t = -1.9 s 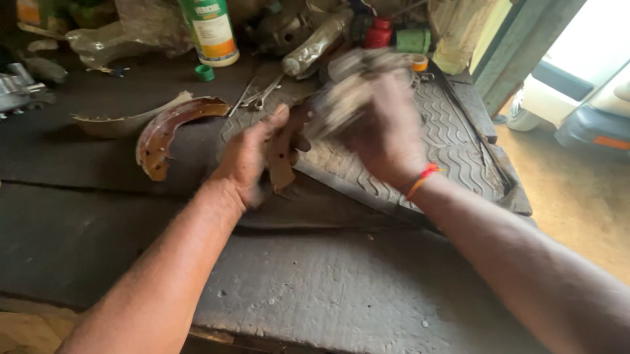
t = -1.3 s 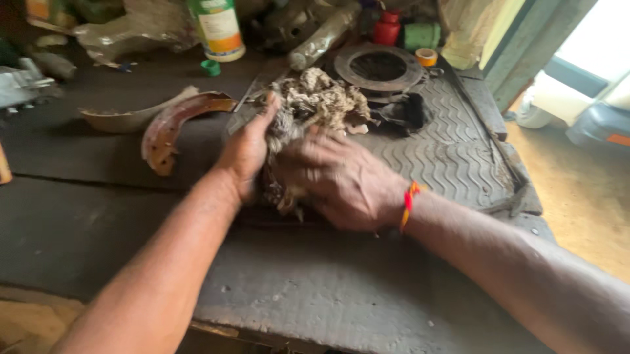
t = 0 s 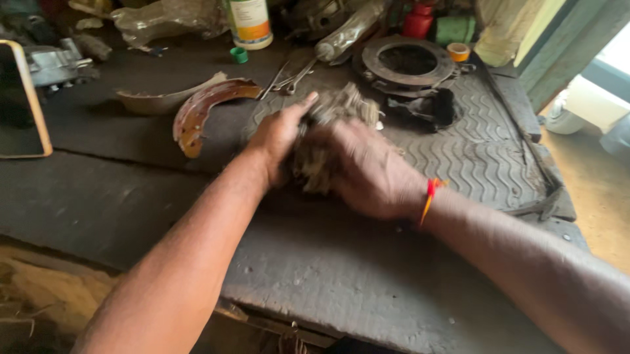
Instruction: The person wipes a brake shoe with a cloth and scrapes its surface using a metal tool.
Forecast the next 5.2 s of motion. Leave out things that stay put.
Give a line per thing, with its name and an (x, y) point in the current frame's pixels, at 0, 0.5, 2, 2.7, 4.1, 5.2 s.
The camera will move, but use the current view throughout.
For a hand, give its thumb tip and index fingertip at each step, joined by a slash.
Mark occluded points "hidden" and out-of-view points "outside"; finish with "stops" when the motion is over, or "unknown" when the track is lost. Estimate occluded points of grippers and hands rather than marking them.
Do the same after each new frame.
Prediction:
rusty curved brake shoe: hidden hidden (303, 134) (328, 93) (328, 85) (322, 77)
dirty cotton rag: (330, 128) (325, 125) (336, 121) (355, 111) (363, 102) (358, 102)
left hand: (310, 98)/(325, 120) (307, 90)/(330, 105) (308, 102)/(317, 119) (335, 92)/(339, 112) (334, 98)/(329, 110) (325, 90)/(329, 100)
right hand: (335, 178)/(310, 140) (320, 189)/(292, 156) (345, 146)/(341, 109) (373, 137)/(351, 90) (367, 136)/(357, 94) (366, 133)/(358, 86)

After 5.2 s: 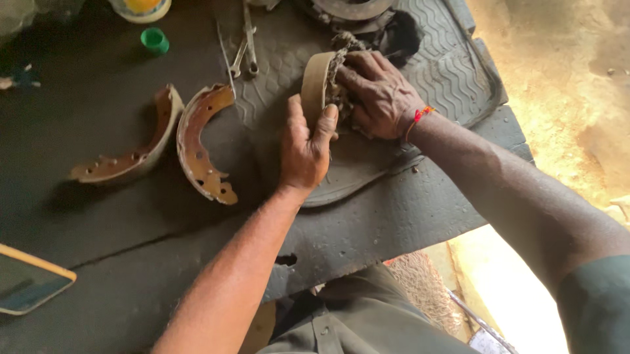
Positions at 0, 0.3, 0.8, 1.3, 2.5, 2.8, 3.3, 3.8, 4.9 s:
rusty curved brake shoe: (316, 87) (309, 92) (317, 114) hidden (320, 128) (273, 143) (292, 130) (281, 131) (351, 112)
dirty cotton rag: (340, 84) (338, 81) (363, 57) (313, 84) (421, 109) (302, 100) (322, 72) (320, 137) (300, 149)
left hand: (333, 109)/(325, 103) (312, 99)/(315, 98) (321, 144)/(312, 101) (320, 151)/(310, 138) (296, 126)/(250, 94) (278, 155)/(266, 120) (275, 148)/(267, 114) (271, 143)/(276, 114) (263, 122)/(259, 111)
right hand: (356, 111)/(336, 68) (358, 114)/(336, 69) (370, 83)/(367, 56) (319, 103)/(307, 83) (420, 105)/(424, 77) (321, 92)/(319, 82) (338, 122)/(323, 101) (300, 173)/(299, 149) (302, 162)/(300, 142)

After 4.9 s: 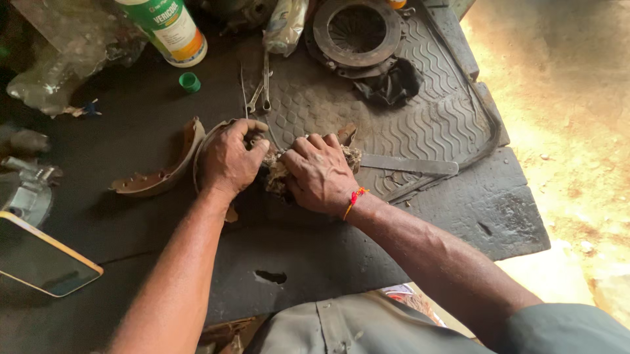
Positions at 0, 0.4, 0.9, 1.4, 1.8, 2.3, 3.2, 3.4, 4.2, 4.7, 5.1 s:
rusty curved brake shoe: (345, 138) (362, 157) (240, 152) (216, 172) (241, 171) (245, 165) (289, 154) (297, 152) (312, 152) (311, 172) (311, 172)
rusty curved brake shoe: (200, 162) (200, 162) (200, 162) (200, 162) (200, 162) (200, 162) (200, 162) (200, 162) (200, 162) (202, 185) (295, 138)
dirty cotton rag: (285, 169) (294, 131) (417, 74) (267, 81) (267, 81) (275, 80) (298, 144) (345, 150) (382, 128) (391, 132) (395, 130)
flat steel blade: (394, 164) (394, 164) (394, 164) (359, 152) (403, 99) (427, 122) stops
left hand: (263, 145)/(260, 135) (267, 119)/(274, 108) (228, 65)/(242, 76) (185, 84)/(209, 98) (227, 85)/(242, 100) (232, 94)/(250, 105) (312, 80)/(323, 80) (302, 84)/(313, 90) (320, 105)/(314, 82) (238, 120)/(226, 121) (298, 74)/(312, 84)
right hand: (292, 181)/(289, 163) (308, 125)/(311, 94) (459, 58)/(455, 43) (341, 150)/(341, 126) (408, 109)/(413, 94) (282, 96)/(285, 69) (314, 162)/(301, 146) (361, 169)/(349, 155) (403, 152)/(399, 133) (411, 152)/(409, 135) (416, 153)/(414, 135)

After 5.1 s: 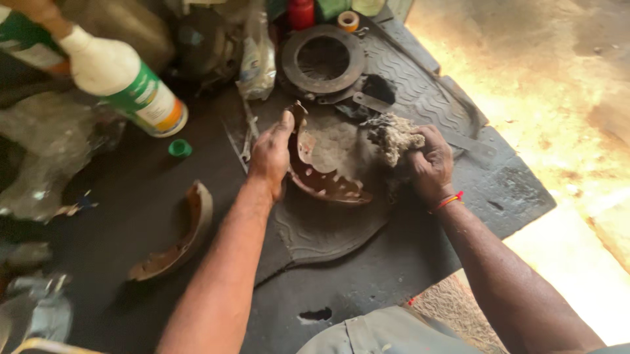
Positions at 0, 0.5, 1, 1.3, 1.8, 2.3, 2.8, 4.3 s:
rusty curved brake shoe: (307, 177) (319, 169) (317, 185) (320, 185) (317, 193) (320, 193) (325, 199) (323, 174)
dirty cotton rag: (392, 138) (393, 141) (322, 155) (324, 155) (322, 167) (364, 189) (344, 157) (380, 145)
left hand: (286, 114)/(300, 118) (311, 116)/(325, 129) (305, 115)/(310, 127) (310, 112)/(314, 122) (315, 119)/(325, 122) (317, 119)/(320, 124) (316, 125)/(329, 126) (296, 136)/(323, 130)
right hand: (415, 153)/(408, 136) (403, 141)/(406, 132) (334, 171)/(314, 154) (339, 170)/(315, 143) (333, 178)/(314, 160) (379, 217)/(340, 200) (353, 167)/(343, 153) (393, 135)/(374, 131)

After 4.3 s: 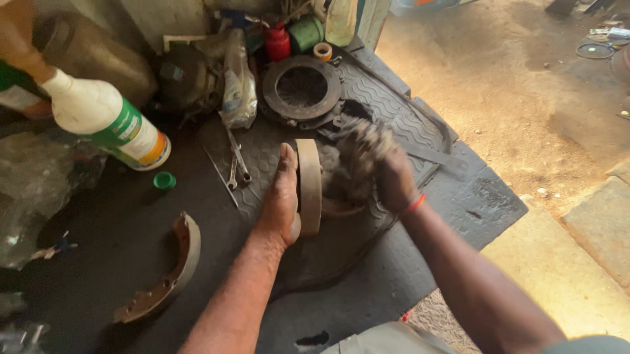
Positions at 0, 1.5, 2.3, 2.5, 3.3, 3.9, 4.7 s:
rusty curved brake shoe: (309, 185) (307, 187) (299, 136) (323, 148) (318, 167) (322, 153) (326, 152)
dirty cotton rag: (362, 152) (349, 140) (332, 172) (334, 206) (347, 127) (337, 194) (345, 220)
left hand: (279, 149)/(306, 142) (281, 147)/(312, 153) (291, 137)/(275, 110) (312, 151)/(310, 132) (307, 126)/(322, 129) (313, 132)/(324, 138) (310, 132)/(317, 124)
right hand: (373, 142)/(355, 139) (357, 130)/(358, 104) (321, 187)/(336, 153) (331, 176)/(327, 163) (347, 126)/(345, 102) (344, 204)/(331, 194) (337, 235)/(336, 208)

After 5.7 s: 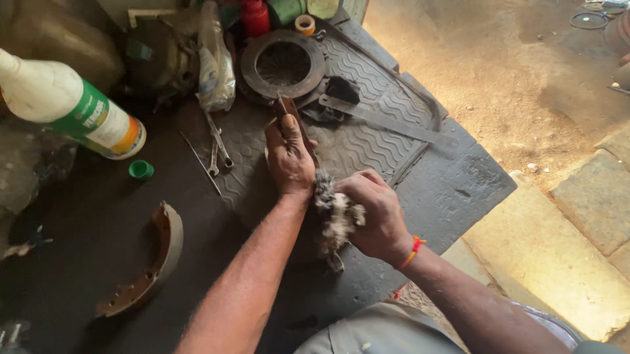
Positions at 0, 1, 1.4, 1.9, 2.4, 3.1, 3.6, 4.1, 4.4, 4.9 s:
rusty curved brake shoe: (300, 133) (336, 159) stops
rusty curved brake shoe: (159, 268) (168, 232) (214, 177) (305, 164) (308, 181) (311, 143) (315, 167) (320, 171) (313, 169) (312, 171)
dirty cotton rag: (337, 214) (391, 170) (386, 179) (388, 172) (316, 132) (323, 181) (415, 142) (408, 192) (393, 194) (386, 195)
left hand: (289, 119)/(290, 115) (183, 242)/(154, 219) (171, 136)/(206, 117) (290, 111)/(306, 110) (295, 116)/(311, 115) (312, 117)/(322, 115) stops
right hand: (334, 219)/(336, 193) (408, 148)/(399, 153) (390, 173)/(389, 168) (410, 156)/(397, 156) (312, 146)/(307, 115) (340, 202)/(313, 181) (452, 122)/(452, 117) (345, 192)/(359, 169) (324, 210)/(332, 179) (348, 208)/(339, 191)

